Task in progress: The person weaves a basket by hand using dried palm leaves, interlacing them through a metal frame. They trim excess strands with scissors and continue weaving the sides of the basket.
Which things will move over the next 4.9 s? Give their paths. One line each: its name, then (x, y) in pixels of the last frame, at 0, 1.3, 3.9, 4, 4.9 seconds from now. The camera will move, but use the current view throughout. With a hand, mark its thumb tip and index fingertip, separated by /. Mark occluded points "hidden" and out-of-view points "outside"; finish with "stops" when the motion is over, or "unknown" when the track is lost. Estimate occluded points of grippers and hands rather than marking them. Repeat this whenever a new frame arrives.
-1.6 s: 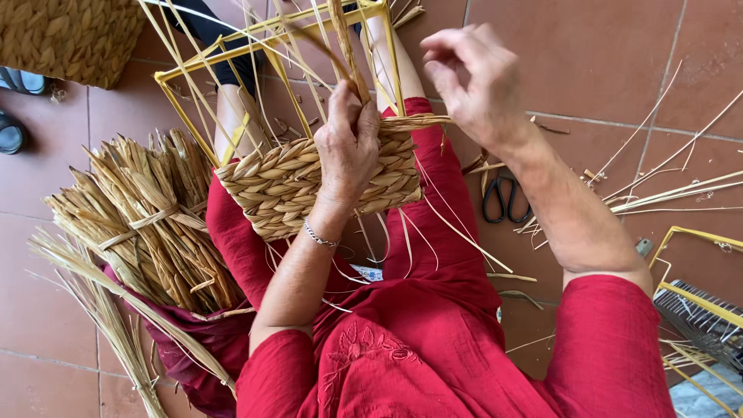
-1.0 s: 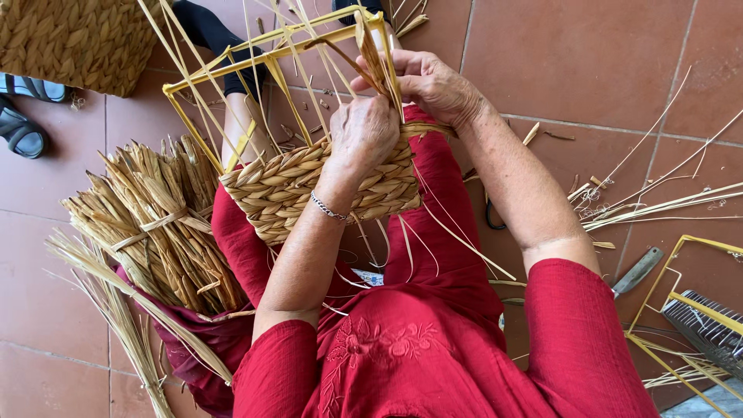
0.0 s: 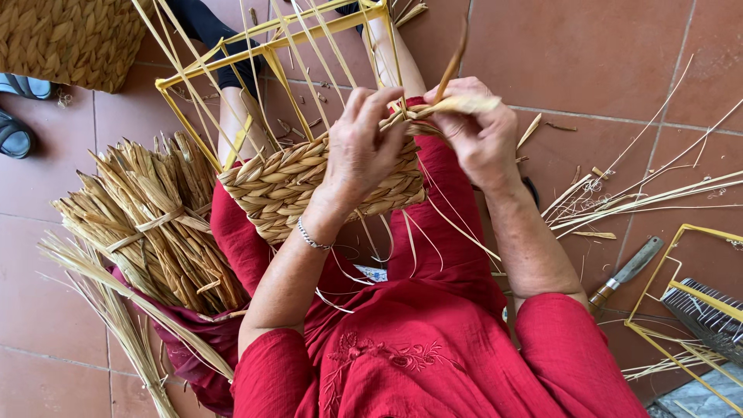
left hand: (401, 124)/(398, 92) (373, 139)/(381, 115) (362, 196)/(346, 203) (370, 205)/(351, 211) (325, 220)/(329, 211)
right hand: (436, 112)/(432, 102) (403, 79)/(406, 75) unknown

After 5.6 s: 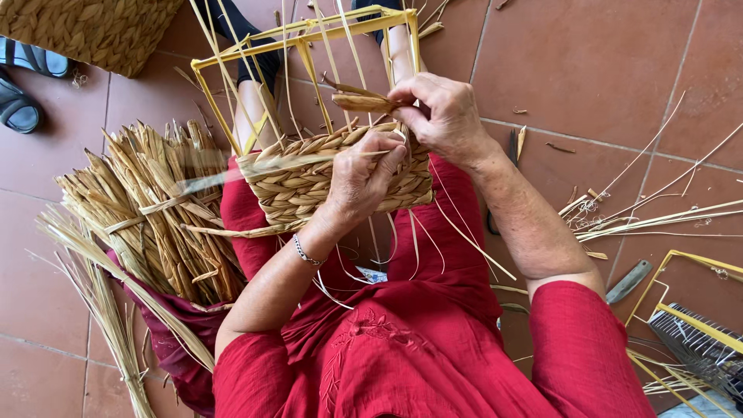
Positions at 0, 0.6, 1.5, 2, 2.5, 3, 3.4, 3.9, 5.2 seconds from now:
woven basket on yellow metal frame: (327, 145) (328, 138) (375, 131) (388, 122) (379, 120) (349, 141) (347, 145) (339, 143) (335, 150)
dried palm leaf strand: hidden hidden hidden (191, 221) (203, 239) (297, 174) (280, 196) (284, 228) (287, 153)
left hand: (404, 148)/(398, 144) (365, 126)/(353, 117) (147, 189)/(145, 193) (197, 216)/(197, 221) (196, 259)/(192, 257) (252, 218)/(251, 211) (274, 205)/(275, 196) (379, 203)/(370, 186) (404, 126)/(397, 120)
right hand: (399, 109)/(395, 94) (391, 99)/(396, 98) (449, 77)/(457, 69) (470, 67)/(484, 62) (462, 71)/(470, 61) (439, 99)/(445, 90) (402, 177)/(399, 168) (386, 191)/(393, 174) (415, 131)/(424, 124)

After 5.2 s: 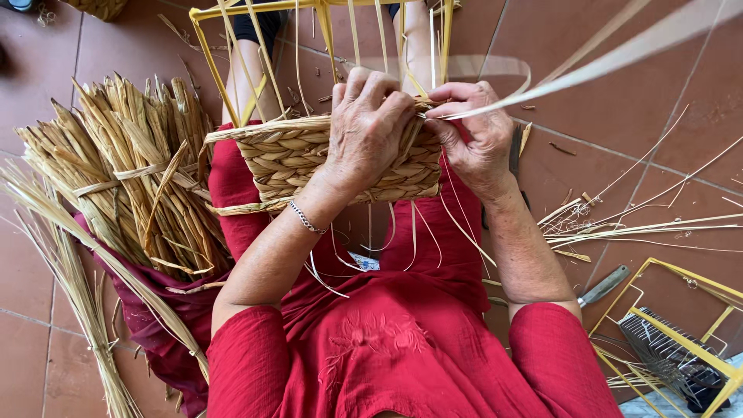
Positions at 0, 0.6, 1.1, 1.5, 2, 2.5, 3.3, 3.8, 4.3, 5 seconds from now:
woven basket on yellow metal frame: (337, 130) (336, 127) (335, 125) (338, 125) (339, 125) (339, 126) (344, 129) (341, 132) (344, 131) (366, 125)
dried palm leaf strand: (284, 128) (292, 122) (297, 61) (281, 39) (252, 148) hidden hidden hidden hidden hidden
left hand: (412, 111)/(405, 104) (358, 160)/(366, 144) (378, 125)/(386, 108) (381, 43)/(381, 35) (362, 125)/(352, 84) (336, 126)/(324, 118) (356, 131)/(363, 116) (310, 94)/(339, 101) (336, 103)/(320, 72) (341, 125)/(340, 104)
right hand: (424, 118)/(434, 112) (405, 80)/(403, 59) (398, 92)/(397, 83) (404, 81)/(398, 76) (396, 92)/(389, 91) (392, 76)/(404, 50) (384, 94)/(380, 84) (380, 94)/(374, 81) (370, 111)/(373, 101) (363, 69)/(367, 67)

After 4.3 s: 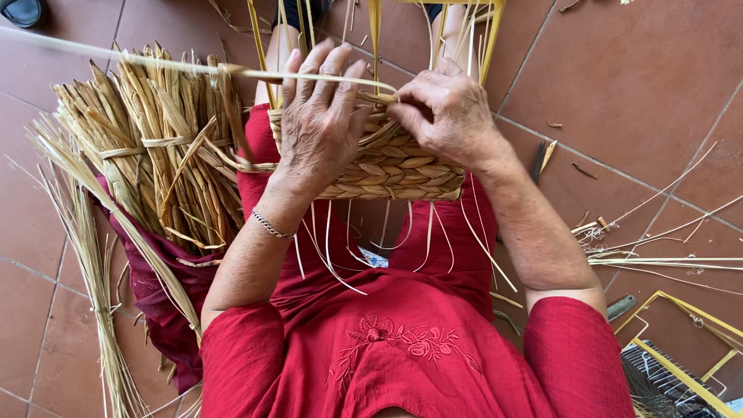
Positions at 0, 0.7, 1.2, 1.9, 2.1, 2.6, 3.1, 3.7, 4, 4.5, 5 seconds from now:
woven basket on yellow metal frame: (371, 125) (394, 122) (412, 108) (402, 98) (403, 97) (415, 88) (407, 107) (377, 124) stops
dried palm leaf strand: hidden hidden hidden hidden hidden hidden (192, 126) (275, 125) (282, 120) (287, 115) (278, 10)
left hand: (367, 97)/(357, 64) (368, 120)/(370, 99) (378, 126)/(376, 99) (329, 94)/(314, 95) (308, 78)/(286, 84) (178, 127)/(184, 143) (230, 107)/(221, 109) (394, 99)/(384, 96) (406, 104)/(398, 97) (356, 165)/(351, 143) (320, 84)/(331, 64)
right hand: (399, 109)/(403, 99) (400, 66)/(404, 65) (473, 29)/(475, 13) (466, 62)/(470, 53) (468, 51)/(472, 56) (465, 52)/(465, 43) (458, 58)/(458, 48) (428, 96)/(434, 91) (428, 107)/(432, 101) (403, 70)/(406, 65) (399, 81)/(400, 66)

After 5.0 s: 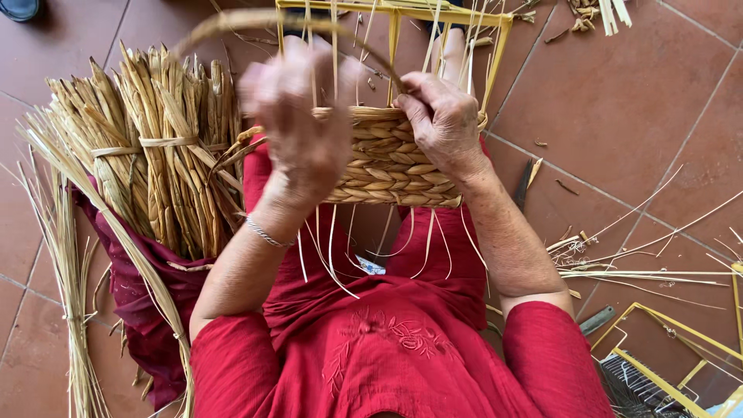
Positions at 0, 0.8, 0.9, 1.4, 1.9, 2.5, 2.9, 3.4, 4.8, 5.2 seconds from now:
woven basket on yellow metal frame: (381, 130) (377, 132) (379, 130) (377, 135) (338, 127) (357, 133) (380, 133) stops
black-handled scissors: (521, 192) (521, 192) (521, 192) (521, 192) (521, 192) (519, 213) (524, 190) (473, 173) (473, 163) (475, 160)
left hand: (331, 91)/(343, 73) (356, 90)/(354, 86) (331, 97)/(331, 96) (305, 93)/(316, 112) (184, 66)/(199, 88) (148, 95)/(150, 87) (337, 170)/(332, 151) (372, 162)/(366, 157) (371, 164)/(362, 166) (374, 165)/(365, 167)
right hand: (402, 95)/(403, 80) (442, 91)/(440, 84) (483, 87)/(493, 73) (449, 111)/(450, 117) (517, 169)/(512, 169) (497, 230)/(524, 217) (501, 214)/(535, 190) (478, 198)/(482, 165) (466, 192)/(465, 153) (468, 187)/(467, 146)

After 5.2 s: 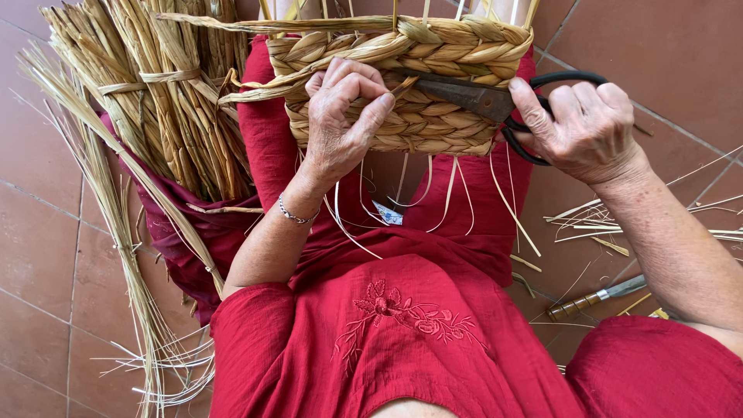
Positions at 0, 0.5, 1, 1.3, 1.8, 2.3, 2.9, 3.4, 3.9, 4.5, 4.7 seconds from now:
woven basket on yellow metal frame: (397, 64) (395, 63) (396, 64) (393, 63) (401, 63) (417, 60) (410, 67) (409, 65) stops
black-handled scissors: (499, 107) (495, 105) (489, 101) (489, 102) (514, 115) (472, 89) (464, 104) (474, 106) (500, 133) (494, 133) (521, 143)
left hand: (392, 102)/(381, 104) (388, 105)/(378, 107) (390, 108)/(381, 112) (383, 109)/(372, 115) (291, 92)/(280, 81) (312, 18)/(304, 16) (368, 82)/(364, 78) (341, 90)/(341, 90) (383, 114)/(383, 103) (375, 126)/(371, 122) (387, 172)/(394, 160)
right hand: (505, 128)/(509, 76) (505, 128)/(506, 81) (504, 117)/(509, 74) (501, 120)/(498, 74) (518, 145)/(539, 95) (491, 126)/(511, 70) (502, 127)/(496, 84) (509, 127)/(508, 86) (526, 155)/(527, 116) (510, 155)/(515, 114) (538, 158)/(540, 128)

